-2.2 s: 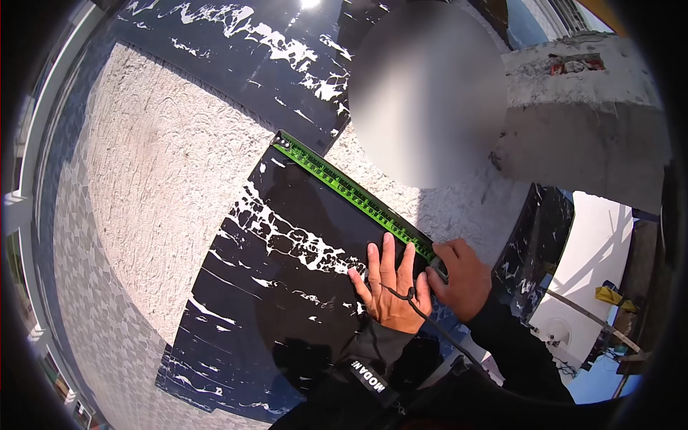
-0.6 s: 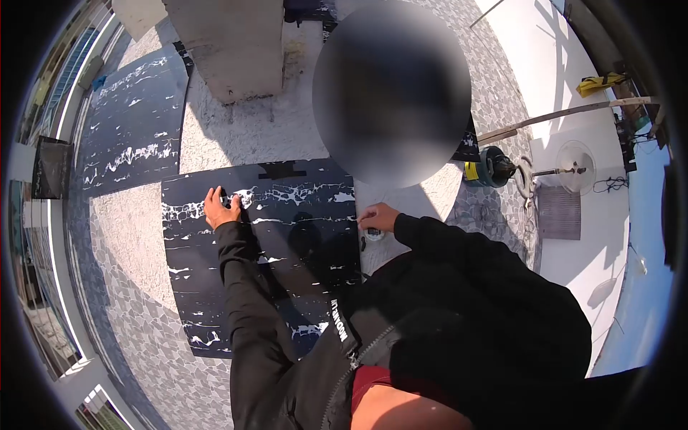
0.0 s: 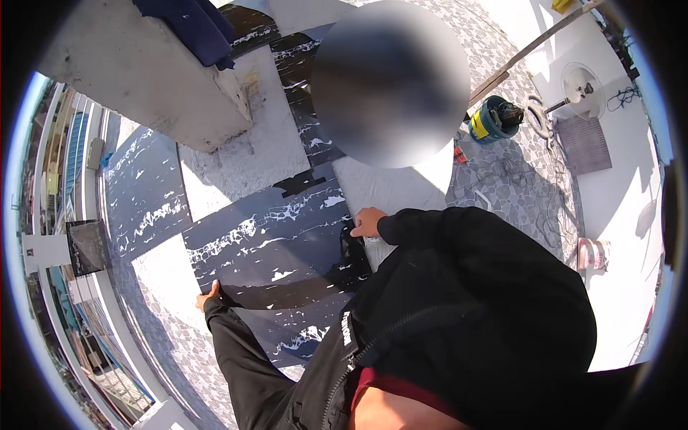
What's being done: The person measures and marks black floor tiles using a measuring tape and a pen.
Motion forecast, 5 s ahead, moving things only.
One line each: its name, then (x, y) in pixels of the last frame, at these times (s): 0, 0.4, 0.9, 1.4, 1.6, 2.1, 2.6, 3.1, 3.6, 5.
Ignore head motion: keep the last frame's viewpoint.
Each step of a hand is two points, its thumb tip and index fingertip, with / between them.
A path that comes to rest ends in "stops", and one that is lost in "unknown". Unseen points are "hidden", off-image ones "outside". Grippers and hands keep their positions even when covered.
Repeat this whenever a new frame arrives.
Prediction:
green tape measure: (371, 238) (371, 237) (371, 240) (371, 240) (373, 238) (375, 238) (374, 238) (376, 235) (397, 229) (408, 370)
black marble-patterned tile: (277, 263) (288, 267) (285, 276) (284, 276) (286, 274) (285, 274) (280, 276) (282, 275) (284, 283) (284, 283)
left hand: (218, 282)/(203, 296) (214, 286)/(203, 295) (210, 288)/(203, 296) (210, 288)/(204, 294) (210, 288)/(204, 295) (211, 288)/(204, 295) (208, 289)/(201, 294) (206, 289)/(201, 293) (219, 275)/(206, 279) (389, 366)/(380, 358)
right hand: (353, 234)/(361, 228) (351, 236)/(364, 231) (352, 235)/(363, 233) (351, 235)/(360, 234) (353, 234)/(362, 233) (355, 234)/(364, 233) (353, 235)/(362, 234) (353, 233)/(362, 230) (390, 227)/(385, 230) (397, 389)/(396, 389)

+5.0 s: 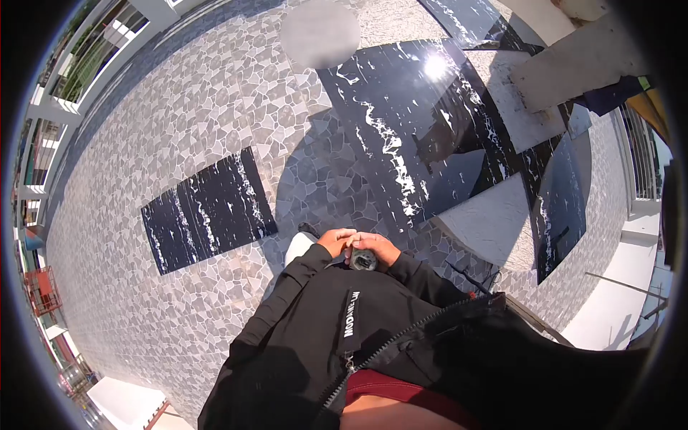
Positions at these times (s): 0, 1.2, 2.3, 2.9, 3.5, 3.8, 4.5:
green tape measure: (363, 259) outside outside outside outside outside outside
left hand: (351, 235)/(351, 225) (229, 20)/(231, 22) outside outside outside outside outside
right hand: (358, 245)/(352, 245) outside outside outside outside outside outside

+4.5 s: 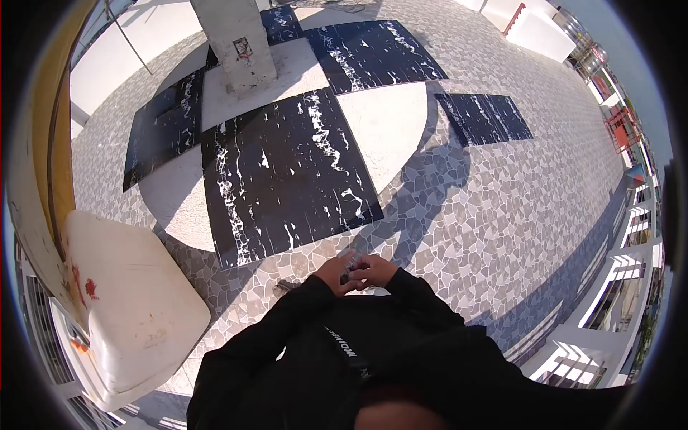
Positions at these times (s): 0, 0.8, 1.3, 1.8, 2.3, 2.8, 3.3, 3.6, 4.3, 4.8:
green tape measure: (355, 273) (208, 302) (194, 179) (209, 187) (210, 191) (197, 177) (341, 234) (374, 199) (350, 123) (346, 119)
left hand: (356, 283)/(347, 254) (204, 290)/(206, 293) (191, 174)/(191, 180) (204, 178)/(203, 184) (207, 179)/(205, 187) (194, 167)/(198, 167) (329, 218)/(332, 221) (372, 185)/(366, 190) (344, 112)/(340, 118) (342, 110)/(339, 117)
right hand: (352, 271)/(351, 268) (329, 206)/(333, 188) (312, 208)/(326, 180) (314, 209)/(327, 176) unknown

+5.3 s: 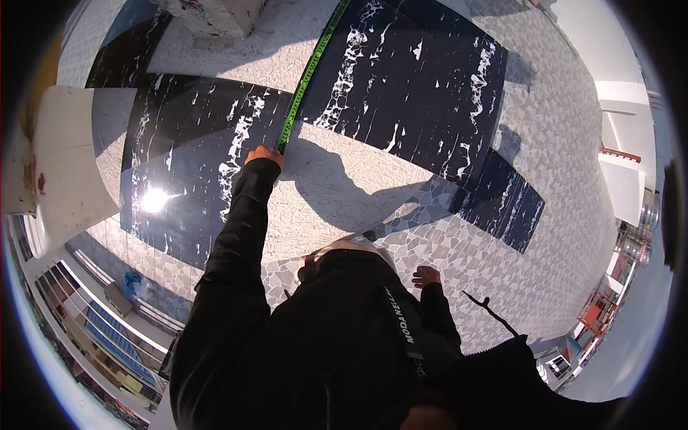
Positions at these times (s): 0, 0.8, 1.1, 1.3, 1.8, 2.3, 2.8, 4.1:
green tape measure: (276, 163) (397, 207) (493, 209) (514, 193) (544, 138) (455, 40) (330, 14) (332, 15)
left hand: (277, 152)/(269, 154) (401, 184)/(404, 190) (484, 188)/(485, 193) (508, 177)/(507, 186) (453, 117)/(443, 120) (387, 115)/(365, 117) (378, 111)/(355, 114) (376, 111)/(353, 113)
right hand: (418, 268)/(417, 267) (445, 240)/(443, 239) (499, 225)/(499, 194) (514, 203)/(514, 177) (536, 142)/(531, 134) (455, 48)/(443, 39) (333, 18)/(320, 18) (336, 20)/(322, 19)

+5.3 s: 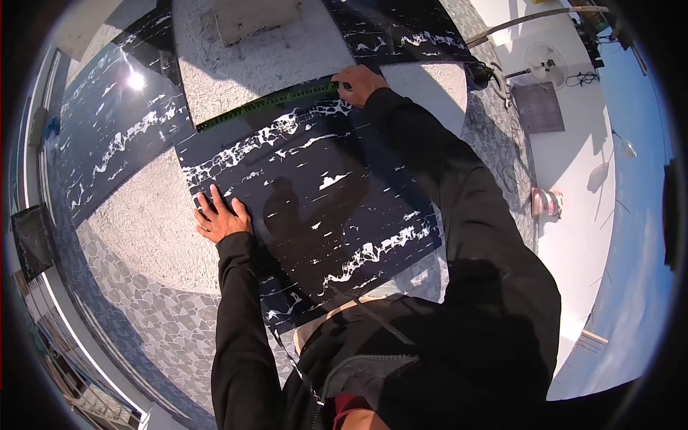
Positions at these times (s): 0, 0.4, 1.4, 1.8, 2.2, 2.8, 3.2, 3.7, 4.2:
green tape measure: (346, 84) (445, 73) (448, 61) (446, 59) (454, 97) hidden hidden hidden hidden
left hand: (234, 201)/(213, 185) (235, 196)/(221, 180) (230, 198)/(216, 184) (229, 199)/(216, 185) (230, 200)/(215, 186) (381, 157)/(367, 134) (384, 138)/(367, 115) (396, 103)/(373, 91) (387, 85)/(373, 66)
right hand: (340, 91)/(334, 78) (441, 76)/(436, 67) (447, 61)/(442, 57) (447, 58)/(441, 54) (450, 100)/(449, 90) (476, 258)/(476, 257) (493, 205)/(492, 206) (503, 190)/(502, 189) (494, 139)/(491, 134)

